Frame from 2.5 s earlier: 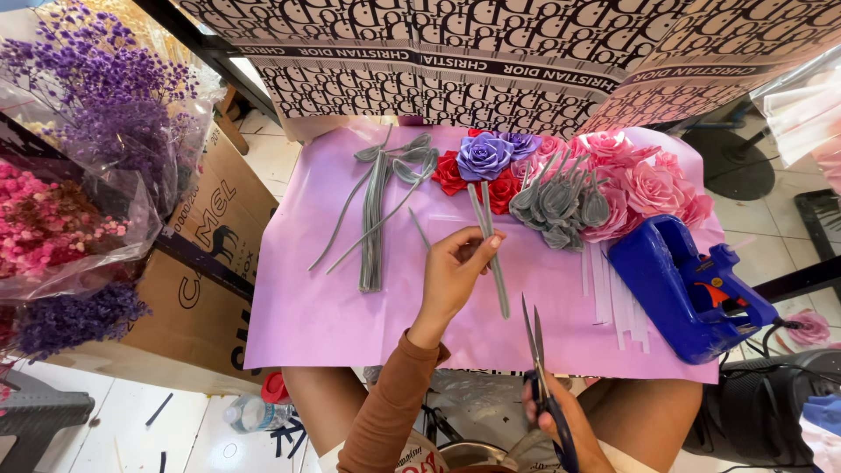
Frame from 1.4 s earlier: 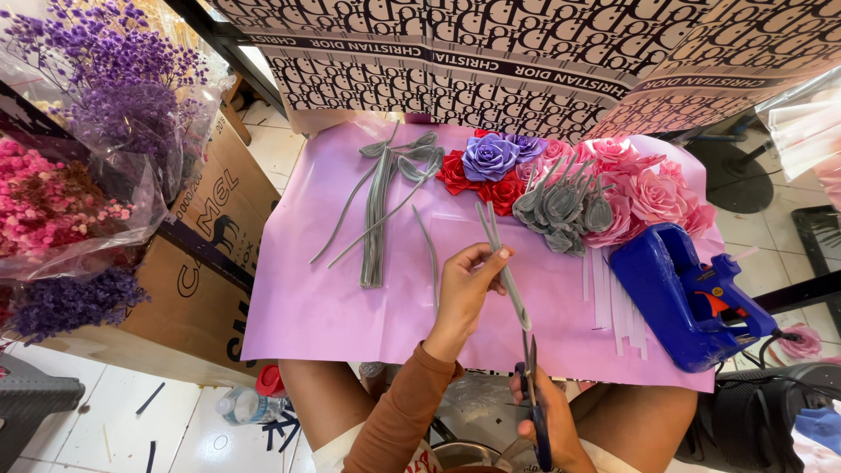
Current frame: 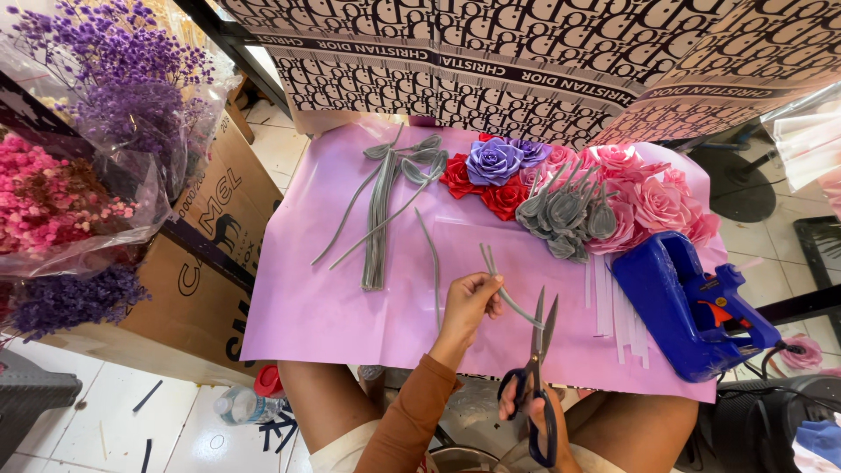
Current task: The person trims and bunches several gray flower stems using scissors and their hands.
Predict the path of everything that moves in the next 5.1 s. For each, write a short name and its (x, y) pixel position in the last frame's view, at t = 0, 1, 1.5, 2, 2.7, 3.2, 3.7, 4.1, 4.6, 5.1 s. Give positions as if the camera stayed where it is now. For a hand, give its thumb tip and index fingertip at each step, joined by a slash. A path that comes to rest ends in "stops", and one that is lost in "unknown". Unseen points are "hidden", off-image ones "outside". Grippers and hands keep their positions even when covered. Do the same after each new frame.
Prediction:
black-handled scissors: (535, 368) (557, 316) (593, 312) (603, 314) stops
gray pipe-cleaner stem: (506, 294) (568, 328) stops
gray pipe-cleaner stem: (435, 263) (435, 263) (446, 292) (462, 305) (492, 397) (516, 315) (515, 311) (516, 306) (513, 308) (509, 308)
left hand: (501, 277)/(499, 296) (516, 308)/(513, 298) (432, 310)/(444, 308) (436, 309)/(446, 302) (473, 321)/(493, 311) (467, 251)/(478, 251) (490, 255)/(500, 250) (491, 255)/(503, 245) stops
right hand: (538, 400)/(509, 402) (539, 334)/(543, 337) (595, 333)/(610, 325) (598, 329)/(598, 322) (520, 257)/(500, 260) (521, 254)/(498, 252) (500, 260)/(498, 256) (507, 257)/(507, 254) (499, 263)/(500, 257) (498, 265)/(499, 259)

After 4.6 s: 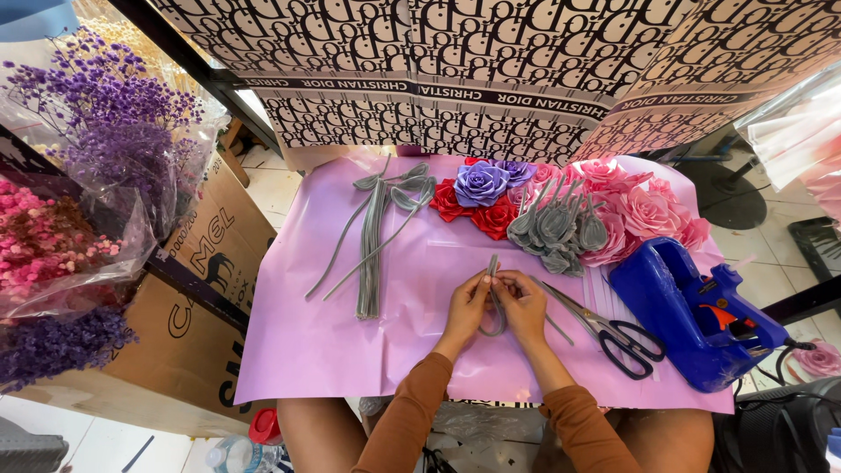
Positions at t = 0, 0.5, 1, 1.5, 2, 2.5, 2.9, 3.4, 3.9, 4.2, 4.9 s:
gray pipe-cleaner stem: (493, 302) (490, 304) (497, 309) (499, 311) (510, 300) (515, 309) (517, 308) (518, 320) (519, 345) (517, 366) (517, 375)
left hand: (493, 276)/(499, 264) (491, 276)/(495, 265) (503, 284)/(510, 281) (503, 286)/(512, 286) (511, 308)/(517, 324) (489, 374)/(506, 393) (514, 323)/(521, 344) (513, 357)/(515, 385) (473, 363)/(476, 342) (508, 377)/(527, 380) (515, 364)/(519, 362)
right hand: (493, 280)/(493, 274) (492, 283)/(493, 277) (500, 272)/(496, 275) (503, 271)/(497, 275) (515, 268)/(512, 269) (533, 267)/(532, 264) (517, 275)/(512, 272) (517, 271)/(511, 271) (514, 284)/(507, 283) (516, 301)/(506, 302) (526, 353)/(506, 348)

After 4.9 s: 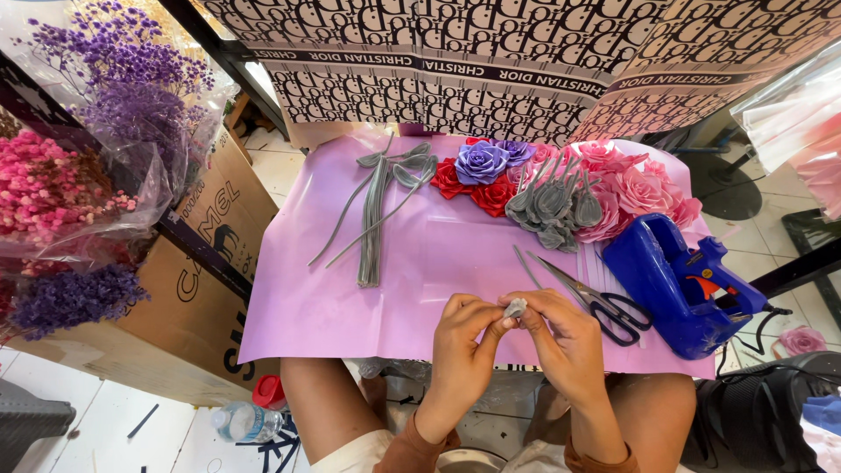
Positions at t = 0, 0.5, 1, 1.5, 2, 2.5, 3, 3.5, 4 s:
gray pipe-cleaner stem: (528, 269) (528, 269) (528, 269) (528, 269) (552, 281) (514, 328) (523, 338) (544, 329) (535, 331)
gray pipe-cleaner stem: (514, 310) (516, 305) (512, 313) (528, 263) stops
left hand: (511, 318)/(515, 319) (508, 320)/(517, 321) (516, 329)/(519, 354) (501, 356)/(510, 378) (437, 358)/(452, 378) (473, 291)/(472, 288) (473, 286)/(493, 297) (525, 316)/(541, 312) (528, 321)/(534, 358)
right hand: (523, 307)/(503, 305) (515, 301)/(508, 308) (516, 291)/(507, 294) (520, 259)/(522, 254) (559, 298)/(557, 294) (519, 345)/(516, 342) (547, 330)/(535, 323) (533, 316)/(533, 308) (535, 316)/(530, 314)

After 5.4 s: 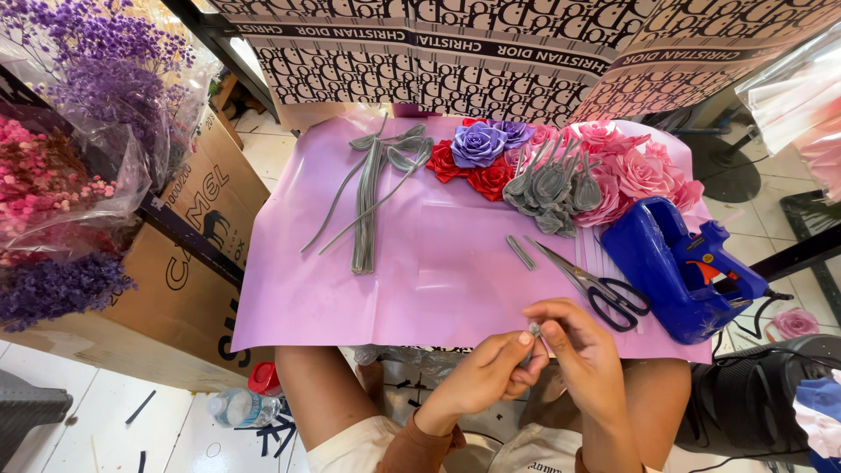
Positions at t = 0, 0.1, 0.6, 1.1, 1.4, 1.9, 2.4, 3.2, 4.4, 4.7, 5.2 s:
gray pipe-cleaner stem: (534, 338) (534, 340) (530, 334) (527, 339) (527, 337) (532, 302) (514, 308) (515, 272) (524, 250) (515, 248) (515, 248)
left hand: (534, 331)/(528, 372) (534, 335)/(529, 374) (535, 341)/(532, 370) (533, 304)/(552, 321) (532, 304)/(534, 333) (525, 323)/(525, 352) (513, 295)/(532, 302) (511, 317)/(502, 362) (440, 287)/(445, 315) (423, 284)/(421, 289) (336, 252)/(334, 250)
right hand: (546, 322)/(530, 313) (540, 335)/(521, 330) (537, 313)/(542, 315) (540, 307)/(539, 312) (534, 300)/(533, 301) (540, 274)/(541, 274) (505, 284)/(510, 284) (517, 245)/(519, 248) (532, 258)/(532, 254) stops

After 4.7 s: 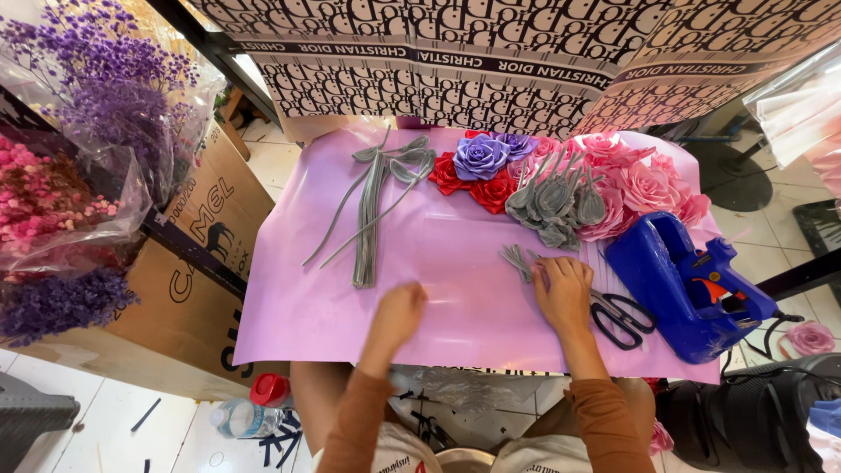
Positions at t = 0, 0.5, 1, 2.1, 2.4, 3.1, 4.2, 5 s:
long gray pipe-cleaner stem: (369, 225) (374, 213) (482, 334) (497, 321) (499, 323) (491, 343) (491, 304) (514, 213)
left hand: (424, 297)/(422, 302) (337, 264)/(336, 261) (442, 359)/(452, 348) (477, 292)/(500, 286) (486, 292)/(505, 282) (490, 304)/(490, 280) (503, 269)/(501, 240) (466, 278)/(482, 289)
right hand: (535, 270)/(537, 264) (536, 266)/(538, 263) (523, 296)/(500, 284) (506, 328)/(492, 340) (505, 327)/(495, 348) (500, 338)/(500, 368) (505, 257)/(500, 262) (534, 155)/(529, 156)

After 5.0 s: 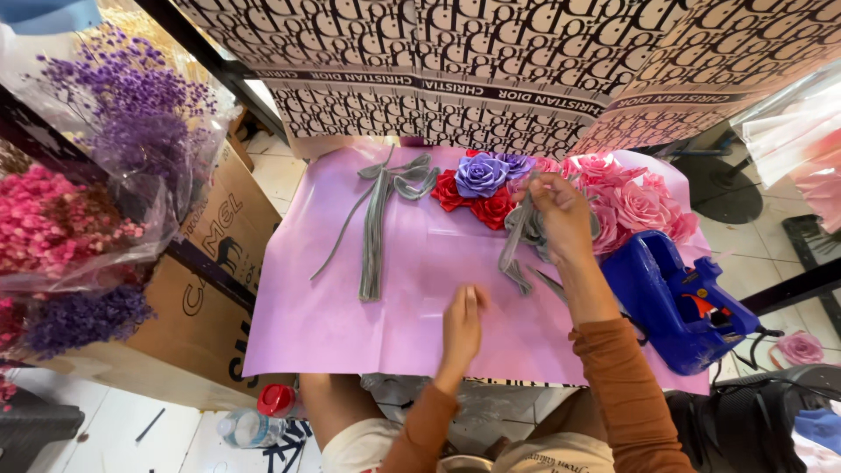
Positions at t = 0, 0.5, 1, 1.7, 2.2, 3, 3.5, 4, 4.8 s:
long gray pipe-cleaner stem: (515, 234) (506, 247) (500, 240) (503, 240) (504, 245) (510, 236) (512, 238) (486, 253) (461, 266)
left hand: (469, 292)/(484, 302) (502, 259)/(508, 264) (492, 282)/(501, 303) (498, 275)/(502, 285) (479, 279)/(491, 284) (501, 285)/(505, 300) (509, 282)/(508, 278) (482, 273)/(483, 268) (453, 280)/(448, 278)
right hand: (533, 178)/(528, 179) (511, 198)/(506, 198) (507, 190)/(500, 189) (506, 190)/(500, 190) (508, 184)/(505, 186) (515, 179)/(510, 180) (516, 185)/(510, 180) (491, 264)/(493, 260) (522, 286)/(529, 276)

